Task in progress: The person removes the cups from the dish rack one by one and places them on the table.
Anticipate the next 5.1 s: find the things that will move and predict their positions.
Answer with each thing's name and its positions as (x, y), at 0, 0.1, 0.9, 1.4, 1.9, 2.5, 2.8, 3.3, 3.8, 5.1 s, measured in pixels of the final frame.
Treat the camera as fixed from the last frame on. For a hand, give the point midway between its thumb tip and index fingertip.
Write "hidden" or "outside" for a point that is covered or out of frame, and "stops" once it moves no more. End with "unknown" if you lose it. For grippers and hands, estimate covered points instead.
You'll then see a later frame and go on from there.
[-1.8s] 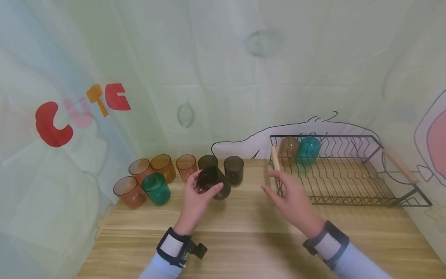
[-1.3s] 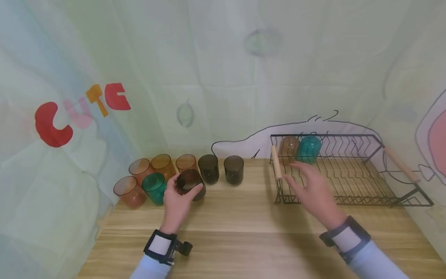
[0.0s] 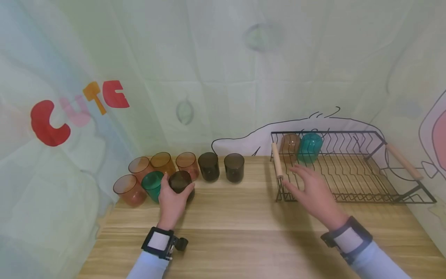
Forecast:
teal translucent cup: (309, 148) (309, 148) (309, 148) (309, 148) (307, 147) (311, 151) (315, 152) (306, 146) (274, 156) (242, 182)
left hand: (172, 177) (172, 175) (207, 177) (225, 190) (226, 191) (224, 191) (225, 191) (225, 190) (223, 180) (227, 177)
right hand: (277, 174) (278, 173) (299, 149) (297, 147) (294, 141) (297, 145) (303, 144) (296, 140) (268, 153) (240, 188)

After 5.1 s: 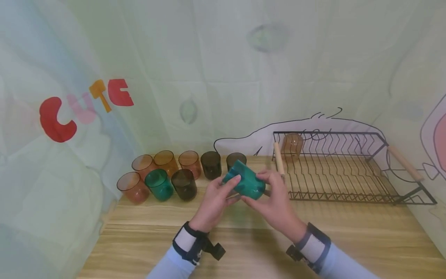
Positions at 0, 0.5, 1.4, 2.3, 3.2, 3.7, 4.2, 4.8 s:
teal translucent cup: (245, 181) (243, 181) (216, 178) (211, 183) stops
left hand: (229, 176) (227, 176) (208, 174) (202, 180) (228, 184) (240, 195) (240, 201) unknown
right hand: (242, 186) (240, 186) (252, 176) (249, 182) (281, 148) (286, 144) (280, 140) (282, 143)

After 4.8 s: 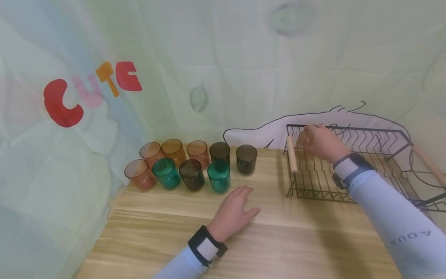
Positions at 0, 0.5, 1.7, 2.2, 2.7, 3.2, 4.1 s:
amber translucent cup: (306, 142) (313, 146) (274, 166) (264, 178) (261, 182) (257, 180) (249, 184)
right hand: (295, 138) (301, 141) (275, 164) (264, 183) (261, 188) (264, 189) (283, 184)

